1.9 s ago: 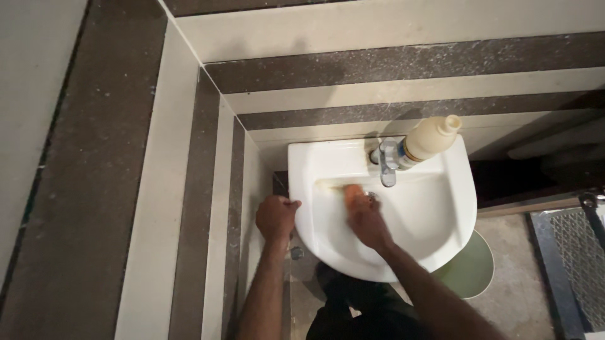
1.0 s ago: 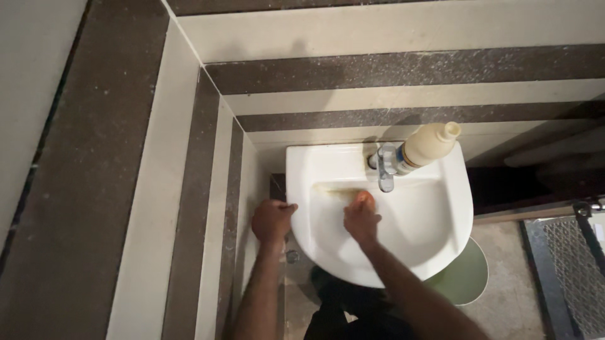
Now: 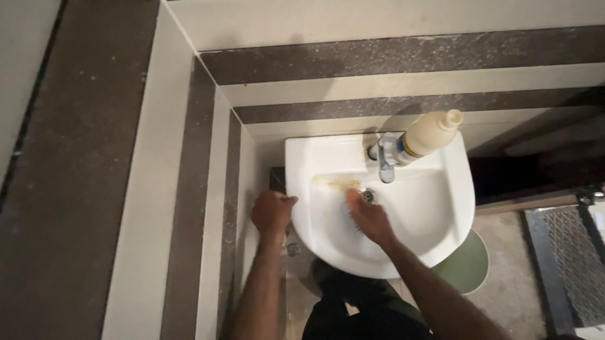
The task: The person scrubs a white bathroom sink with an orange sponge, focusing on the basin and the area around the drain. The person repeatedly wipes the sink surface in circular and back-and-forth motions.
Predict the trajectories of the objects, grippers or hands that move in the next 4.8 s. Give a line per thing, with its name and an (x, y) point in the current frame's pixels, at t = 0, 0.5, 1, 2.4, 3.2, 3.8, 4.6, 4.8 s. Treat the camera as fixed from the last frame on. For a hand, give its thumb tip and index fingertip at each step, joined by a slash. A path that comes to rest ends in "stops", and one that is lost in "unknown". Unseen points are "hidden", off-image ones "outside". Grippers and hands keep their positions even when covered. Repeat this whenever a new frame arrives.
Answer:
orange scrub brush: (355, 202) (331, 235) (320, 198) (317, 200) (377, 197) (368, 197) (351, 238) (398, 208)
right hand: (351, 207)/(359, 205) (335, 228)/(329, 219) (323, 192)/(322, 190) (314, 197)/(323, 191) (363, 213)/(380, 191) (360, 207)/(371, 186) (351, 236)/(347, 225) (394, 222)/(393, 205)

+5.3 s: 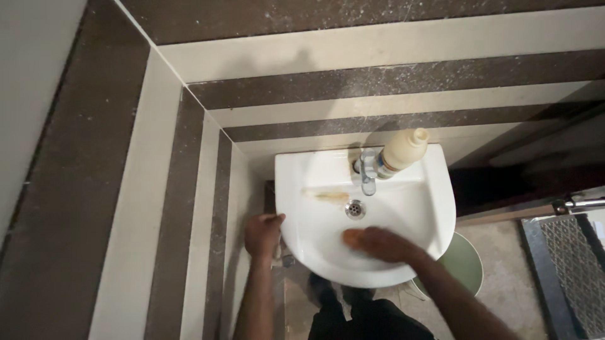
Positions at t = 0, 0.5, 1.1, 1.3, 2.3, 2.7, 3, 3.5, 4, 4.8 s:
orange scrub brush: (358, 240) (337, 237) (336, 236) (359, 228) (320, 221) (341, 216) (353, 238) (328, 250) (316, 253) (330, 272)
right hand: (353, 243)/(346, 234) (344, 247)/(331, 230) (347, 243)/(334, 226) (360, 232)/(348, 223) (326, 231)/(325, 227) (343, 229)/(338, 218) (352, 242)/(337, 234) (340, 254)/(333, 245) (325, 261)/(318, 243) (351, 291)/(337, 256)

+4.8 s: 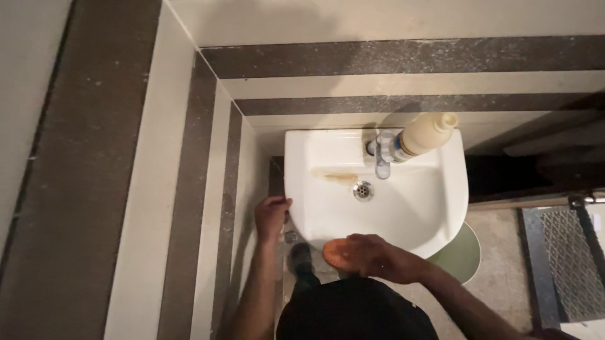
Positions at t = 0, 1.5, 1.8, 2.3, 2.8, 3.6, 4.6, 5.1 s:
orange scrub brush: (342, 253) (284, 188) (291, 239) (275, 199) (291, 170) (345, 158) (325, 168) (339, 150)
left hand: (290, 200)/(287, 200) (266, 225)/(272, 222) (267, 228)/(272, 223) (280, 224)/(288, 218) (282, 234)/(283, 229) (296, 220)/(291, 207) (296, 211)/(296, 212) (293, 212)/(295, 212)
right hand: (362, 272)/(350, 237) (293, 209)/(282, 191) (308, 250)/(294, 227) (282, 223)/(276, 195) (296, 190)/(293, 167) (332, 182)/(343, 152) (316, 196)/(322, 164) (323, 168)/(344, 142)

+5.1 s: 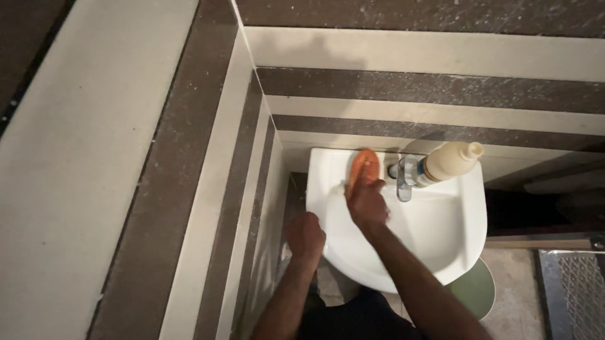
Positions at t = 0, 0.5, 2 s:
orange scrub brush: (364, 171) (338, 174) (372, 169)
right hand: (347, 186)/(369, 163) (326, 196)/(342, 170) (352, 182)/(382, 157)

